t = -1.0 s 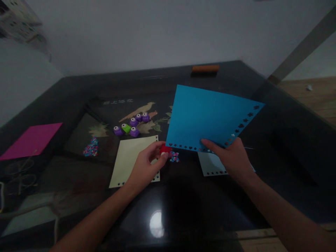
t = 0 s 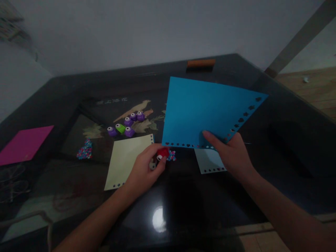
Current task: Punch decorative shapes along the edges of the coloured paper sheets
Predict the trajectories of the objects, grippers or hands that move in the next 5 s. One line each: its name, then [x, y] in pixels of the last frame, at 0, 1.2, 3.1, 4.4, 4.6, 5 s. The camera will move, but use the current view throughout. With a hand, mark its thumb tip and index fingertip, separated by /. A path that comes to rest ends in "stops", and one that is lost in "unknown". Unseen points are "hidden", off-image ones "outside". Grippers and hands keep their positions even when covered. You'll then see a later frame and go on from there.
bright blue paper sheet: [206, 113] [281, 114] [269, 117] [221, 136] [223, 138] [221, 145]
red craft punch: [162, 154] [169, 145] [191, 102] stops
left hand: [164, 157]/[169, 150] [176, 153]/[175, 142] [194, 104]/[192, 97] [198, 148]/[196, 151] [196, 146]/[194, 148] [194, 154]/[195, 143]
right hand: [203, 132]/[202, 126] [276, 126]/[279, 122] [276, 129]/[267, 124] [247, 138]/[246, 135] [249, 139]/[249, 134] [241, 143]/[241, 137]

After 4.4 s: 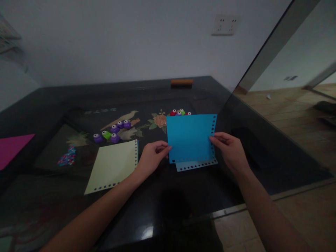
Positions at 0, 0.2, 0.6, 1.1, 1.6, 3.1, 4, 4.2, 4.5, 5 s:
bright blue paper sheet: [191, 138] [194, 141] [194, 147] [194, 147] [192, 149] stops
left hand: [172, 148]/[172, 152] [171, 146]/[170, 149] [172, 155]/[173, 146] [177, 161]/[177, 147] unknown
right hand: [209, 139]/[210, 137] [211, 140]/[213, 137] [208, 144]/[209, 140] [206, 144]/[207, 140] [210, 141]/[211, 142] [208, 144]/[208, 144] [210, 142]/[210, 143] [210, 141]/[212, 142] [212, 134]/[214, 135] [141, 144]/[139, 139]

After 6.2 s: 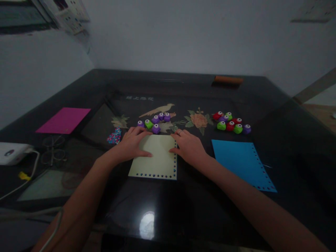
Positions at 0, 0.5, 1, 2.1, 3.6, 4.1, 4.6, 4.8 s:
pale yellow paper sheet: [156, 157] [156, 158] [155, 154] [187, 154] [188, 148] [190, 154] [195, 164] [191, 155]
left hand: [152, 156]/[153, 135] [152, 155]/[151, 136] [148, 135]/[146, 129] [177, 169]/[173, 175] [175, 167]/[176, 164] [177, 172]/[179, 168] [179, 184]/[183, 171] [179, 176]/[180, 168]
right hand: [171, 150]/[171, 139] [173, 142]/[174, 141] [172, 138]/[177, 142] [194, 130]/[196, 133] unknown

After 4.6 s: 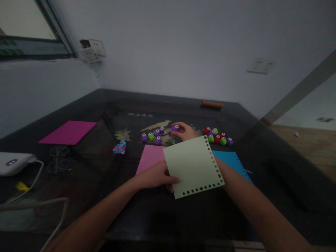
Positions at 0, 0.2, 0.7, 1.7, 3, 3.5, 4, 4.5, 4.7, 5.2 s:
pale yellow paper sheet: [193, 166] [190, 159] [179, 133] [180, 139] [180, 140] [178, 141] stops
purple craft punch: hidden hidden [211, 158] [201, 167] [198, 169] stops
left hand: [182, 182]/[184, 175] [181, 177]/[181, 172] [181, 153]/[180, 160] [186, 160]/[186, 166] [186, 164]/[185, 171] [187, 165]/[184, 167] [187, 165]/[184, 167] [187, 166]/[184, 166] stops

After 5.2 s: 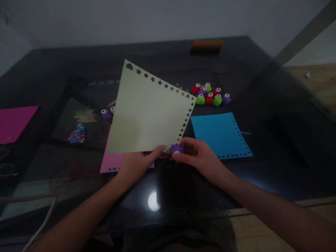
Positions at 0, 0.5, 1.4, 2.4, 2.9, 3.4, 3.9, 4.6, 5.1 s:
pale yellow paper sheet: [148, 115] [148, 115] [147, 114] [144, 105] [131, 102] [128, 100] [128, 98] stops
purple craft punch: [177, 150] [177, 150] [178, 148] [176, 143] [177, 140] [180, 136] [183, 134] [177, 143] [175, 151]
left hand: [161, 147]/[161, 147] [161, 147]/[160, 144] [163, 145]/[164, 149] [160, 139]/[163, 142] [152, 134]/[154, 140] stops
right hand: [171, 157]/[171, 148] [172, 156]/[172, 149] [172, 154]/[172, 148] [170, 153]/[172, 139] [173, 147]/[171, 134] [182, 131]/[174, 133] [185, 129]/[175, 133] [177, 144]/[169, 141] [173, 158]/[168, 146]

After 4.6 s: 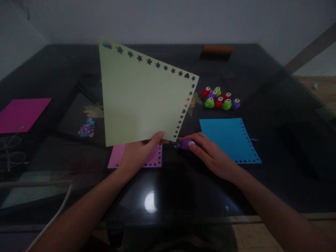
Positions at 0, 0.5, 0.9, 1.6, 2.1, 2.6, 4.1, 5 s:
pale yellow paper sheet: [144, 97] [144, 97] [144, 96] [146, 99] [156, 106] [159, 105] [164, 109] [172, 113]
purple craft punch: [187, 144] [184, 152] [183, 155] [193, 141] [201, 136] [209, 129] hidden [211, 98]
left hand: [162, 134]/[165, 140] [162, 133]/[166, 141] [162, 133]/[165, 141] [163, 133]/[165, 141] [163, 134]/[165, 143] [164, 132]/[165, 144] [164, 133]/[163, 140] [168, 136]/[167, 141]
right hand: [188, 145]/[179, 142] [183, 158]/[177, 147] [181, 163]/[176, 150] [189, 149]/[186, 135] [195, 146]/[194, 129] [201, 137]/[200, 122] [202, 101]/[201, 96] [231, 109]/[228, 106]

